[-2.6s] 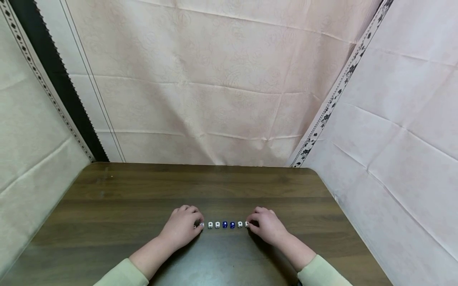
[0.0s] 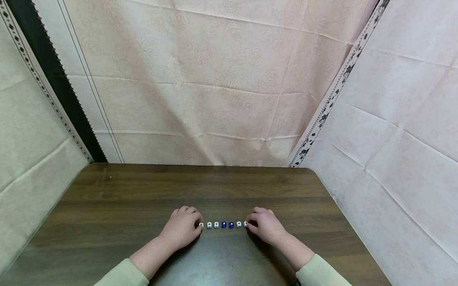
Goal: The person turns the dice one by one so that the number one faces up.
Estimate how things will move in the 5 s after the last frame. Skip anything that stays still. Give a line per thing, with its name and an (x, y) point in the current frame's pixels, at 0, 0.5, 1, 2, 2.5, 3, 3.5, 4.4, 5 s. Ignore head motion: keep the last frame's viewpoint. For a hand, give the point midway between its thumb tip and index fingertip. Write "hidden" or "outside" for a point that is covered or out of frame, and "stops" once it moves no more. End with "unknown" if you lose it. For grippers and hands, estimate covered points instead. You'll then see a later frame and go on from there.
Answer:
left hand: (200, 226) (197, 225) (188, 225) (192, 230) stops

